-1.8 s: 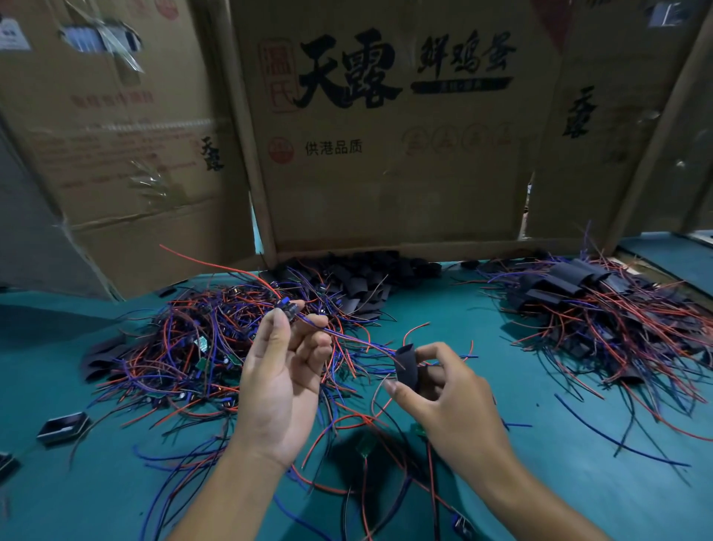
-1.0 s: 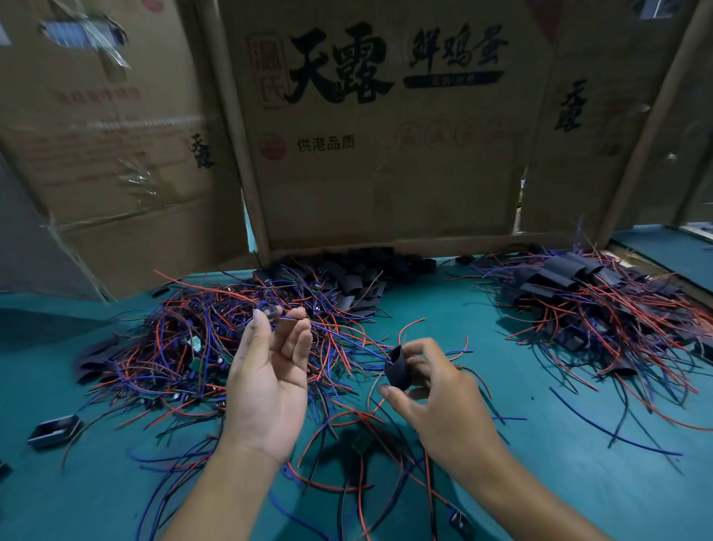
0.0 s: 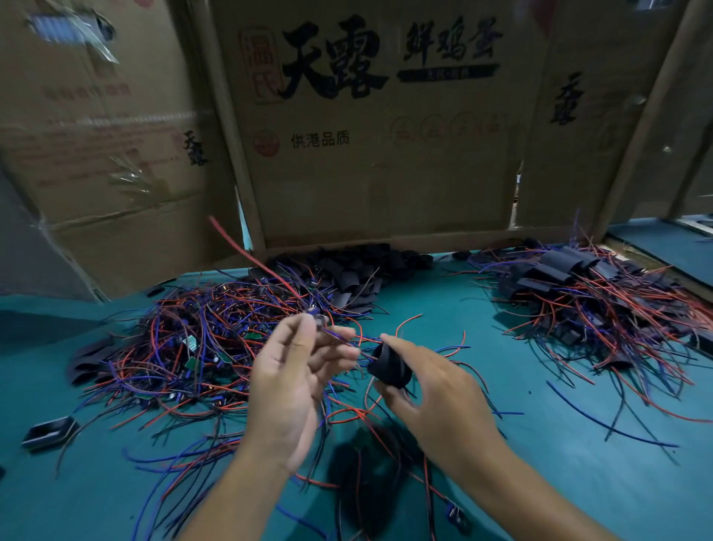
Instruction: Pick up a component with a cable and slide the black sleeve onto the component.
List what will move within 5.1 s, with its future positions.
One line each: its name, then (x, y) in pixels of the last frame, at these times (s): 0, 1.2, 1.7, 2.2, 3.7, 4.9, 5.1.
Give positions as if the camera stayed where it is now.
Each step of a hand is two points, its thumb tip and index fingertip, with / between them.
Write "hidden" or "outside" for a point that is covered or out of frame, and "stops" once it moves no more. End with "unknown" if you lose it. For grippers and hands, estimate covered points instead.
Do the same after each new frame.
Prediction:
small circuit board with wires: (316, 318) (361, 349) (369, 356) (366, 369) hidden hidden hidden
left hand: (309, 322)/(324, 326) (353, 346)/(358, 345) (369, 362)/(360, 362) (367, 376)/(373, 371) (335, 352)/(346, 358) (327, 348)/(329, 334) (212, 365)/(225, 351)
right hand: (377, 386)/(379, 339) (381, 380)/(380, 337) (383, 387)/(381, 340) (383, 396)/(377, 346) (482, 242)/(497, 230) (387, 349)/(386, 348) (390, 349)/(387, 349)

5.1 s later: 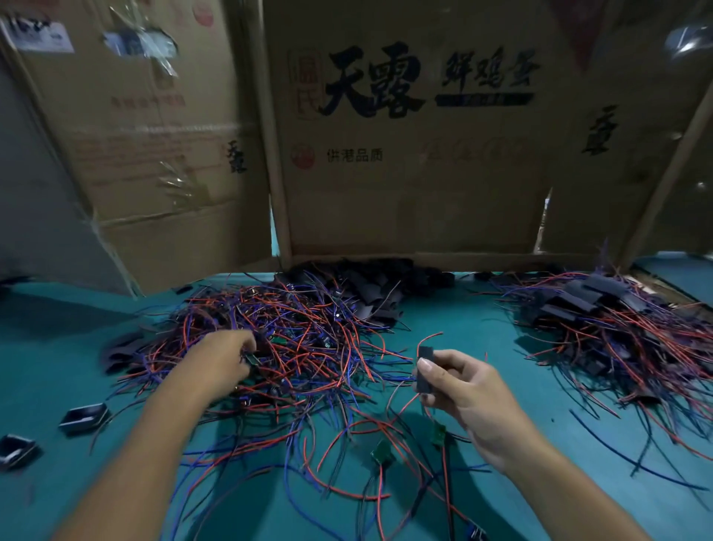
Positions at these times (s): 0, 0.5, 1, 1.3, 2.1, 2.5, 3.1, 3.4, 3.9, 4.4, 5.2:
small circuit board with wires: (252, 348) (270, 278) (272, 316) (252, 322) (275, 313) (284, 317) (360, 344) (391, 354) (398, 357) (389, 373) hidden
black sleeve: (424, 369) (429, 370) (403, 396) (395, 399) (398, 406) (407, 396) (405, 380) (419, 369) (420, 369) (411, 380) (555, 271)
left hand: (240, 367)/(253, 354) (292, 286)/(281, 292) (266, 303)/(278, 322) (240, 304)/(257, 326) (266, 293)/(283, 318) (272, 294)/(292, 318) (346, 318)/(373, 328) (381, 334)/(396, 338) (397, 350)/(401, 348) (400, 378)/(395, 369) (371, 351)/(365, 364)
right hand: (421, 366)/(415, 366) (422, 365)/(414, 366) (392, 419)/(402, 399) (370, 421)/(396, 407) (371, 411)/(397, 403) (380, 399)/(405, 390) (389, 393)/(401, 373) (403, 384)/(410, 355) (406, 383)/(413, 349) (401, 394)/(398, 355) (550, 272)/(553, 274)

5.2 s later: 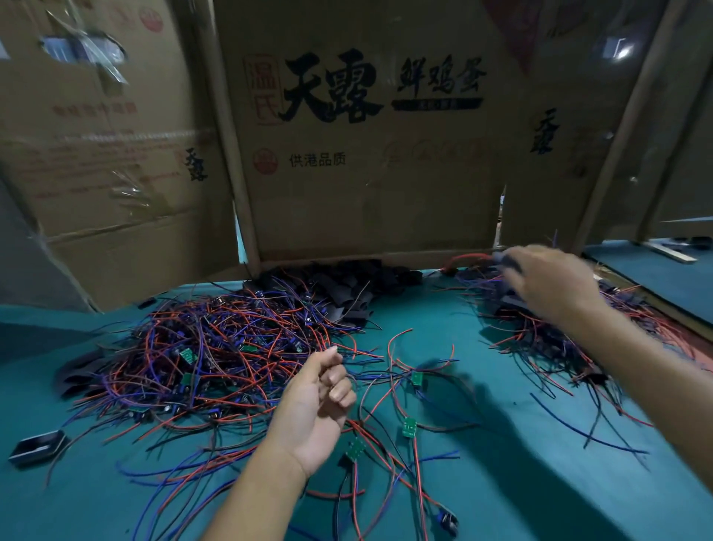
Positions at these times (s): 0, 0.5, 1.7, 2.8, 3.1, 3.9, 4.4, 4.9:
small circuit board with wires: hidden hidden hidden (190, 342) (185, 285) (239, 314) (234, 307) (241, 306)
black sleeve: hidden hidden (384, 372) (382, 378) (383, 375) (378, 389) (326, 449) (329, 444)
left hand: (339, 349)/(334, 362) (310, 343)/(312, 353) (281, 311)/(282, 329) (202, 339)/(186, 349) (199, 278)/(189, 280) (229, 314)/(243, 305) (228, 309)/(239, 297) (235, 309)/(246, 297)
right hand: (503, 263)/(507, 265) (361, 311)/(380, 309) (368, 391)/(379, 378) (364, 396)/(375, 385) (365, 393)/(378, 384) (361, 409)/(374, 390) (321, 458)/(301, 444) (321, 454)/(306, 432)

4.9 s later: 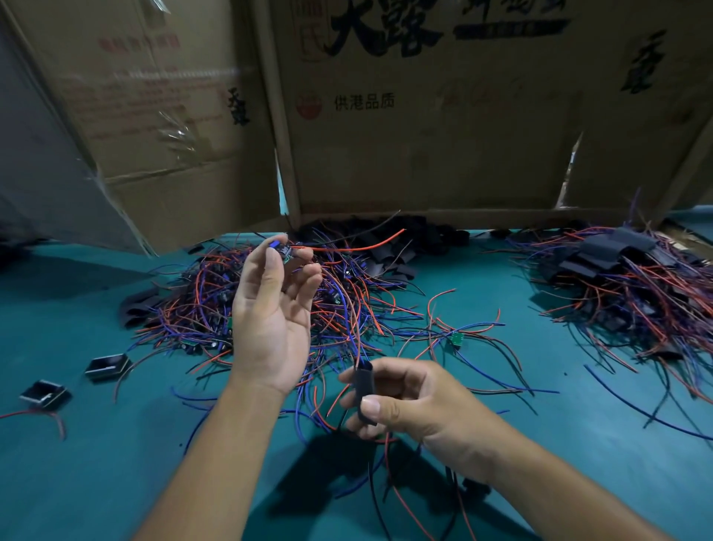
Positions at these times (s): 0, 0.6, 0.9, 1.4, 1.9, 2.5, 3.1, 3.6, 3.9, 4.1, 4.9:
small circuit board with wires: (281, 251) (296, 253) (347, 282) (386, 314) (387, 327) (395, 332) (389, 336) (390, 328) (398, 331) (399, 331) (410, 332)
black sleeve: (364, 393) (372, 376) (389, 356) (409, 337) (421, 336) (431, 337) (431, 339) (418, 339) (422, 339) (421, 339) (430, 339)
left hand: (275, 253)/(286, 242) (289, 258)/(299, 244) (340, 275)/(353, 268) (394, 316)/(403, 299) (403, 356)/(402, 297) (408, 351)/(409, 312) (381, 304)/(405, 326) (389, 311)/(383, 326) (400, 326)/(390, 340) (399, 327)/(392, 344) (393, 313)/(402, 339)
right hand: (356, 401)/(341, 379) (364, 387)/(354, 371) (382, 362)/(373, 359) (394, 349)/(396, 340) (405, 345)/(403, 334) (407, 351)/(407, 327) (409, 356)/(413, 331) (397, 358)/(405, 322) (403, 355)/(409, 325) (404, 356)/(408, 324) (418, 343)/(424, 337)

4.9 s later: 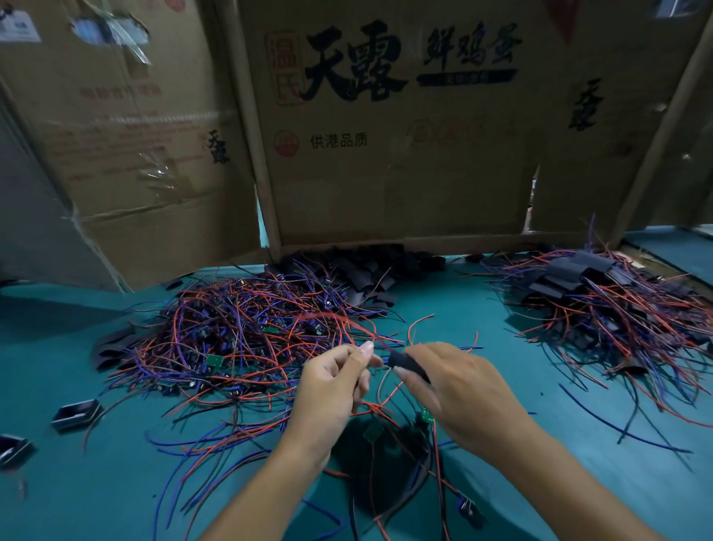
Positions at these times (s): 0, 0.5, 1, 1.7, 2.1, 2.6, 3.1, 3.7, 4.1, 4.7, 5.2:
small circuit board with wires: (389, 359) (389, 358) (504, 253) hidden hidden hidden hidden hidden hidden hidden hidden
black sleeve: (409, 365) (410, 363) (523, 253) hidden hidden hidden hidden hidden hidden hidden hidden
small circuit board with wires: hidden hidden hidden hidden hidden hidden (226, 325) (254, 297) (281, 303) (324, 365) (361, 420)
black sleeve: hidden hidden hidden hidden (391, 307) (406, 350) (406, 351) (388, 363) (389, 354) (401, 340) (391, 343)
left hand: (371, 341)/(381, 366) (386, 353)/(387, 356) (363, 349)/(366, 369) (354, 357)/(348, 377) (368, 360)/(363, 343) (222, 337)/(220, 331) (235, 327)/(229, 320) (249, 299)/(262, 295) (276, 304)/(303, 291) (364, 362)/(359, 377) (390, 369)/(384, 365)
right hand: (397, 370)/(403, 363) (395, 370)/(398, 363) (512, 255)/(517, 258) (383, 301)/(387, 291) (383, 300)/(386, 307) (399, 350)/(399, 347) (399, 349)/(398, 347) (378, 376)/(381, 359) (378, 368)/(384, 350) (396, 346)/(384, 333) (389, 351)/(377, 339)

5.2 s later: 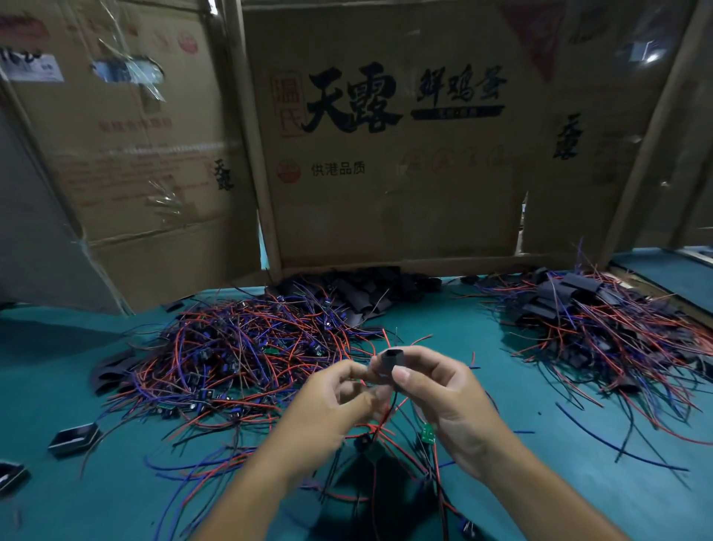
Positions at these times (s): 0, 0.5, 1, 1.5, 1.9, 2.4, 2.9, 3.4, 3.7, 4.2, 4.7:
small circuit board with wires: (363, 442) hidden hidden hidden hidden (342, 432) (364, 407) (379, 389) (383, 392) (383, 390) (416, 363)
black sleeve: (392, 364) (399, 365) (431, 343) (416, 367) (382, 411) (396, 404) (393, 406) (399, 392) (397, 395) (399, 392) (428, 369)
left hand: (391, 389)/(385, 385) (388, 372)/(405, 394) (373, 363)/(387, 373) (387, 381)/(393, 396) (378, 372)/(381, 388) (356, 441)/(343, 435) (377, 423)/(360, 407) (375, 397)/(375, 390) (381, 396)/(383, 390) (376, 400)/(385, 391) (366, 381)/(371, 381)
right hand: (390, 371)/(378, 359) (396, 374)/(383, 361) (424, 358)/(421, 331) (413, 381)/(402, 351) (373, 421)/(372, 400) (386, 413)/(382, 395) (380, 419)/(374, 393) (385, 404)/(376, 376) (385, 404)/(373, 380) (387, 399)/(381, 386) (416, 369)/(418, 369)

